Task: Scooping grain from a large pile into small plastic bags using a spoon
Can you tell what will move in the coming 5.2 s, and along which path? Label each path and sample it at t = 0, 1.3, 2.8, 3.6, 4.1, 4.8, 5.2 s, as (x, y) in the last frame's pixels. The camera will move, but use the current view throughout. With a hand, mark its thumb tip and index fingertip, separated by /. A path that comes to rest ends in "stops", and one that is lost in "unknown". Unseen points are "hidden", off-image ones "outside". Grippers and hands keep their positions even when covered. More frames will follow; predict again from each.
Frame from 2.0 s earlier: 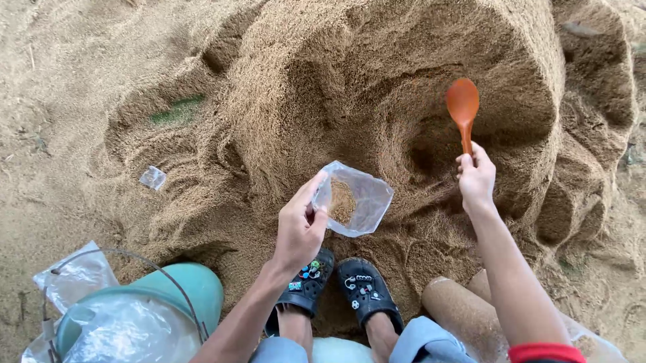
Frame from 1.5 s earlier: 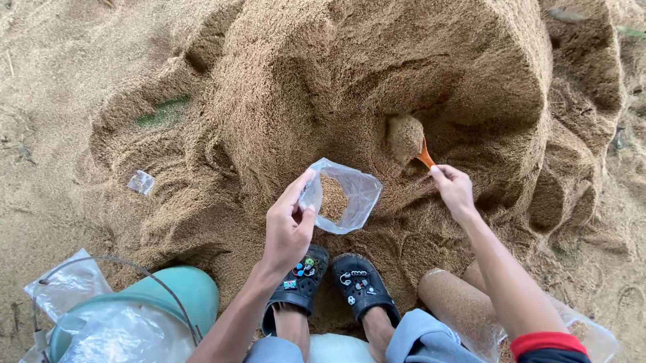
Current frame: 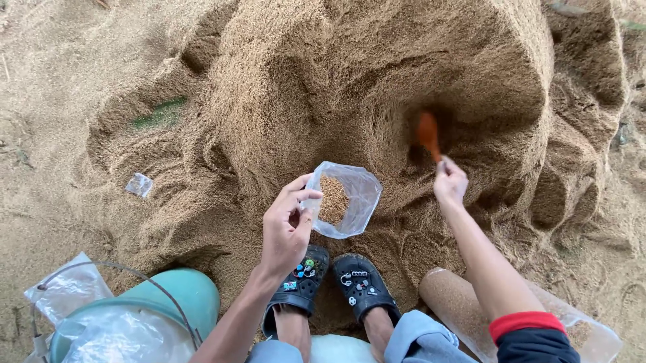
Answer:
orange plastic spoon: (431, 141) (524, 164) (483, 147) (424, 139) (414, 142) (401, 161) (379, 166)
clear plastic bag with grain: (343, 200) (384, 215) (395, 219) (365, 220) (334, 224) (337, 213) (350, 208)
left hand: (306, 207)/(322, 196) (362, 229)/(378, 201) (362, 228)/(376, 193) (325, 228)/(343, 186) (308, 220)/(310, 182) (308, 206)/(317, 168) (314, 207)/(324, 166)
right hand: (439, 164)/(436, 157) (498, 193)/(512, 184) (473, 173)/(479, 163) (423, 165)/(426, 156) (427, 165)/(423, 159) (427, 157)/(426, 169) (423, 174)/(428, 172)

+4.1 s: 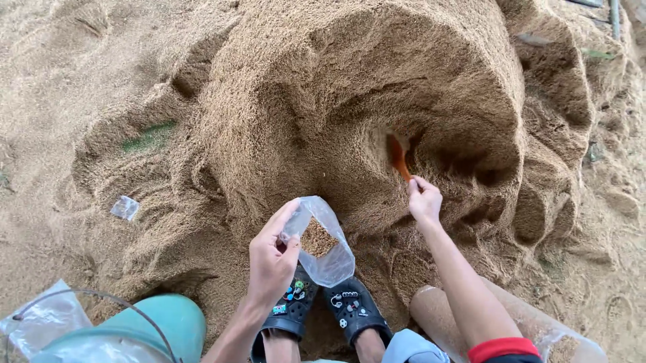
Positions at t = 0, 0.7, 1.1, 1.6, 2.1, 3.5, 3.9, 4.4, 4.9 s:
orange plastic spoon: (399, 161) (384, 180) (364, 185) (399, 163) (402, 170) (401, 141) (394, 167) (364, 176) (410, 155)
clear plastic bag with grain: (321, 242) (324, 231) (336, 226) (341, 235) (339, 226) (322, 223) (312, 224) (308, 222) (308, 221)
left hand: (295, 239)/(297, 202) (295, 225)/(303, 188) (300, 226)/(309, 186) (311, 237)/(335, 217) (305, 225)/(327, 190) (301, 245)/(311, 222) (282, 242)/(287, 210) (286, 239)/(280, 202) (290, 241)/(282, 202)
right hand: (411, 183)/(408, 177) (408, 175)/(409, 187) (404, 192)/(409, 190) (414, 187)/(407, 188) (425, 181)/(423, 194) (419, 167)/(411, 166) (406, 182)/(401, 182) (384, 183)/(384, 185) (419, 177)/(415, 171)

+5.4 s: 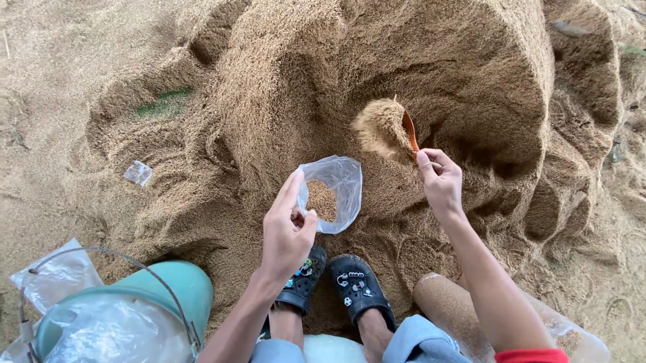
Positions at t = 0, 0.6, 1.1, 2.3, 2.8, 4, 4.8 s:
orange plastic spoon: (409, 134) (436, 137) (417, 142) (412, 150) (399, 138) (384, 156) (406, 157)
left hand: (313, 215)/(303, 175) (314, 215)/(303, 174) (288, 200)/(301, 178) (304, 205)/(308, 211) stops
right hand: (422, 152)/(415, 154) (443, 163)/(440, 157) (425, 158)/(419, 159) (420, 162)/(414, 160) (420, 164)/(412, 155) (411, 175)/(408, 167) (416, 173)/(409, 173)

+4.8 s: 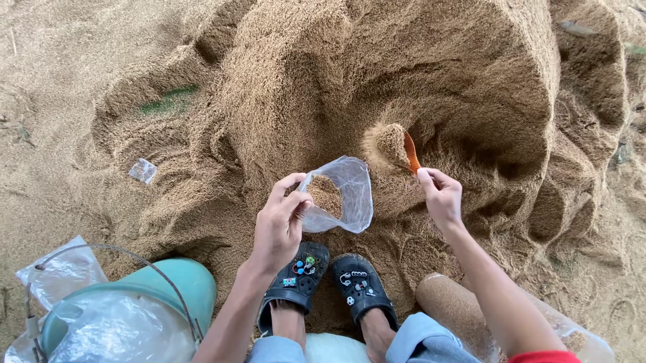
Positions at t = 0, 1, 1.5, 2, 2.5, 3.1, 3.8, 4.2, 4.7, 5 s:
orange plastic spoon: (410, 155) (407, 136) (405, 149) (376, 181) (339, 246) (320, 238) (320, 256) (367, 232) (376, 209) (368, 190)
clear plastic bag with grain: (337, 196) (339, 195) (340, 195) (334, 212) (324, 225) (322, 229) (312, 250) (309, 251) (316, 254) (315, 252)
left hand: (306, 200)/(310, 208) (312, 204)/(312, 207) (314, 201)/(314, 199) (321, 209)/(319, 195) (307, 242)/(304, 238) (299, 268)/(295, 247) (308, 286)/(287, 274) (297, 272)/(277, 261) (281, 285)/(280, 241) (280, 279)/(281, 234)
right hand: (420, 172)/(413, 172) (422, 156)/(416, 150) (418, 165)/(414, 163) (405, 193)/(401, 189) (382, 247)/(368, 235) (339, 246)/(339, 239) (340, 270)/(346, 252) (408, 248)/(416, 251) (379, 232)/(377, 234) (368, 203)/(366, 204)

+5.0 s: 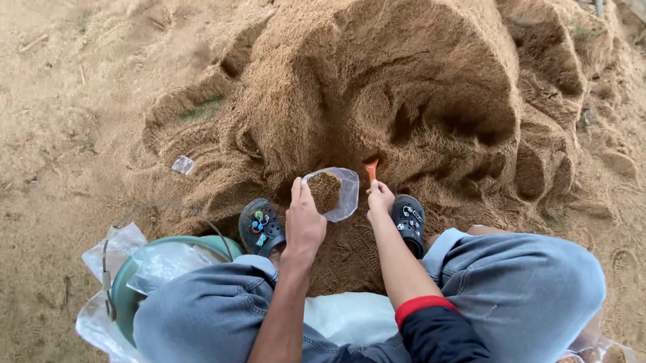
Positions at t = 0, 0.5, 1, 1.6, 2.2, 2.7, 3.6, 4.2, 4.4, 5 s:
orange plastic spoon: (371, 169) (374, 162) (362, 178) (377, 191) (369, 175) (355, 162) (372, 176) (372, 158) (347, 171) (347, 169)
clear plastic bag with grain: (331, 194) (328, 185) (331, 187) (325, 188) (328, 184) (327, 187) (322, 184) (332, 180) stops
left hand: (306, 215)/(304, 184) (303, 203)/(301, 169) (305, 206)/(303, 168) (299, 207)/(301, 170) (299, 195)/(305, 164) (302, 194)/(302, 165) (303, 186)/(296, 155) (307, 192)/(304, 155) (312, 189)/(306, 154) (307, 192)/(307, 161)
right hand: (373, 181)/(371, 182) (385, 180)/(380, 180) (388, 203)/(389, 196) (383, 212)/(379, 212) (382, 188)/(375, 195) (379, 169)/(380, 174) (382, 194)/(378, 194) (401, 164)/(399, 172) (380, 173)/(386, 172) (383, 178)/(378, 191)

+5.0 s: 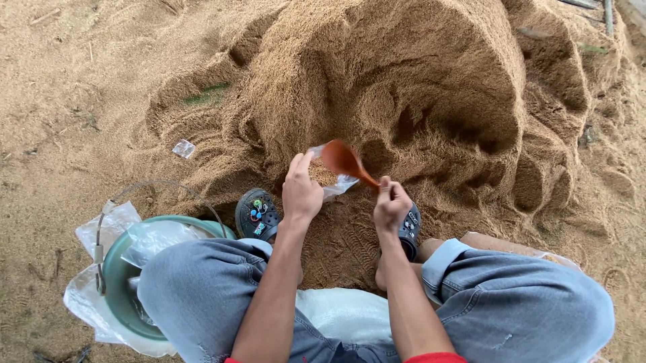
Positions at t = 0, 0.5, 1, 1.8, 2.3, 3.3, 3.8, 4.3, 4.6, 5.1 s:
orange plastic spoon: (349, 165) (373, 180) (364, 160) (403, 139) (389, 174) (352, 163) (341, 157) (341, 150) (346, 151) (357, 130)
left hand: (308, 184)/(311, 154) (300, 188)/(305, 160) (297, 180)/(299, 153) (301, 181)/(301, 152) (299, 182)/(299, 152) (297, 168)/(299, 154) (320, 150)/(320, 147) (322, 142)/(315, 133) (329, 150)/(316, 111) (315, 159)/(306, 148)
right hand: (385, 177)/(378, 190) (377, 206)/(374, 205) (374, 180)/(369, 180) (415, 170)/(413, 165) (396, 200)/(396, 197) (383, 162)/(385, 170) (363, 164)/(366, 160) (368, 156)/(366, 162) (375, 162)/(372, 170) (389, 151)/(383, 164)

